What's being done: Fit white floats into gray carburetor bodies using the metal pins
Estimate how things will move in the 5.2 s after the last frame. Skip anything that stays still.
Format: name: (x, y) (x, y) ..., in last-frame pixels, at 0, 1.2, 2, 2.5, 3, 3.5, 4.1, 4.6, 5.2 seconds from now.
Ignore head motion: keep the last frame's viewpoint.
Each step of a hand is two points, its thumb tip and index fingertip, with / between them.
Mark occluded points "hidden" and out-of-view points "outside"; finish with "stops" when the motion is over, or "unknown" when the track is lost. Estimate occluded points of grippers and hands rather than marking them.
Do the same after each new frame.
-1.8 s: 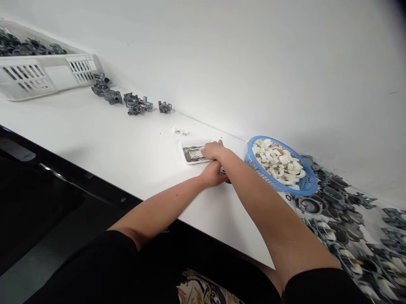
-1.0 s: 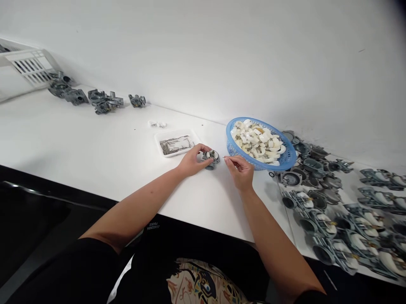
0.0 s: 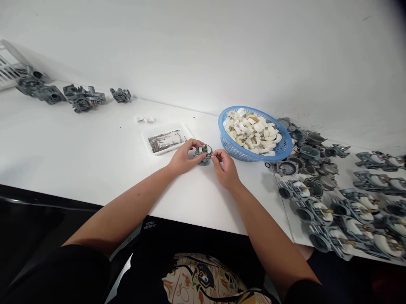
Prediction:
right hand: (213, 157)/(212, 158) (211, 156)/(210, 158) (211, 157)/(209, 157) (211, 158)/(208, 156) (204, 163)/(213, 146) (201, 167)/(211, 146) (205, 170)/(207, 149) (202, 173)/(207, 150) (200, 175)/(210, 148)

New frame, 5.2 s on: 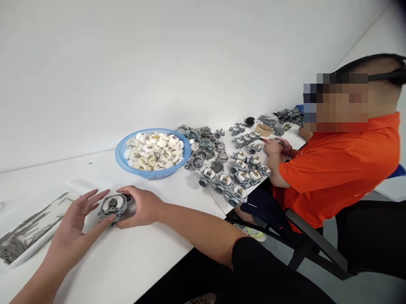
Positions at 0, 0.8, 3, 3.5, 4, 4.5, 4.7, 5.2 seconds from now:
gray carburetor body with white float: (114, 207) (154, 189) (258, 131) (284, 183) (275, 196) (284, 212) (284, 214) (288, 215)
left hand: (116, 217)/(101, 192) (107, 214)/(103, 190) unknown
right hand: (112, 232)/(115, 191) (159, 214)/(163, 171) (251, 138)/(257, 125) (276, 188)/(289, 175) (269, 199)/(278, 190) (279, 216)/(287, 202) (277, 224)/(288, 202) (280, 221)/(293, 200)

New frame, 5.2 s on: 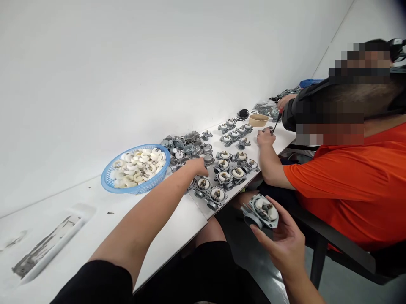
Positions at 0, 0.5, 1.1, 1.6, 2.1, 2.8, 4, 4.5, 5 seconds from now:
gray carburetor body with white float: (261, 213) (243, 181) (199, 149) (198, 153) (193, 159) (194, 166) stops
gray carburetor bowl cover: hidden (193, 149) (113, 229) (95, 239) (95, 242) (91, 244) (98, 247) (90, 244) (83, 245)
left hand: (208, 177)/(203, 162) (197, 158)/(190, 144) (120, 235)/(112, 221) (103, 245)/(95, 234) (104, 246)/(92, 236) (100, 246)/(90, 236) (108, 248)/(95, 235) (106, 242)/(84, 238) (102, 241)/(78, 238)
right hand: (251, 221)/(265, 196) (237, 195)/(247, 171) (189, 153)/(202, 142) (189, 159)/(201, 149) (188, 166)/(196, 153) (193, 176)/(199, 160) (122, 249)/(129, 247) (113, 225)/(122, 228) (94, 213)/(108, 221)

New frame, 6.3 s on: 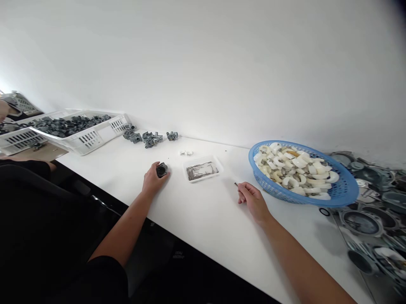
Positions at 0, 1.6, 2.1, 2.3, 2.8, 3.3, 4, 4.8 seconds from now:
gray carburetor body: (150, 143) (150, 143) (150, 143) (150, 143) (150, 143) (150, 143) (151, 141) (243, 182)
left hand: (169, 172)/(160, 163) (171, 174)/(166, 172) unknown
right hand: (239, 183)/(241, 193) (234, 190)/(235, 195) (235, 193)/(235, 197) (234, 193)/(236, 197) (235, 193)/(236, 196) (236, 190)/(238, 196) (237, 182)/(238, 192) (251, 189)/(240, 179)

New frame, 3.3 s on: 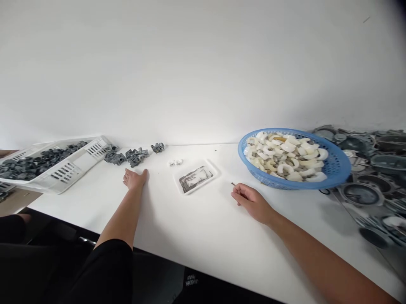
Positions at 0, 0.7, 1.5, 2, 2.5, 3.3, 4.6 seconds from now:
gray carburetor body: (134, 160) (134, 160) (238, 185) (243, 187) (242, 188) (236, 187) (234, 184)
left hand: (147, 170)/(126, 169) (141, 162)/(131, 157) (245, 196)/(226, 181) (245, 201)/(234, 177) (246, 203)/(240, 181) (243, 194)/(232, 180) (237, 184)/(231, 180)
right hand: (233, 192)/(236, 198) (232, 184)/(236, 194) (247, 190)/(234, 180) (235, 194)/(242, 180) (239, 194)/(241, 181) (242, 184)/(239, 179) (233, 194)/(241, 172)

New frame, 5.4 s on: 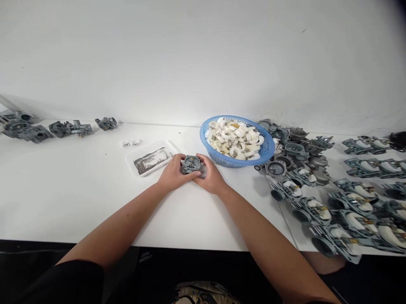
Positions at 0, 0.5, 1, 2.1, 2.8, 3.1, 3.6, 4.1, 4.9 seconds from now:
gray carburetor body: (192, 165) (192, 164) (192, 164) (192, 169) (192, 169) (191, 169) (191, 168) (191, 172) (190, 173)
white plastic float: (126, 144) (126, 144) (126, 144) hidden (114, 134) (147, 132) (183, 153) (193, 163) (195, 166)
left hand: (199, 172)/(187, 160) (199, 174)/(186, 158) (198, 172)/(187, 154) (115, 146)/(112, 137) (116, 134)/(118, 131) (143, 136)/(146, 132) (179, 157)/(182, 155) (189, 168)/(195, 166) (190, 169)/(193, 166)
right hand: (191, 176)/(196, 155) (195, 173)/(197, 155) (194, 176)/(196, 157) (188, 180)/(193, 161) (188, 180)/(192, 161) (187, 180)/(192, 162) (187, 179)/(194, 157) (192, 170)/(193, 159) (191, 170)/(192, 164)

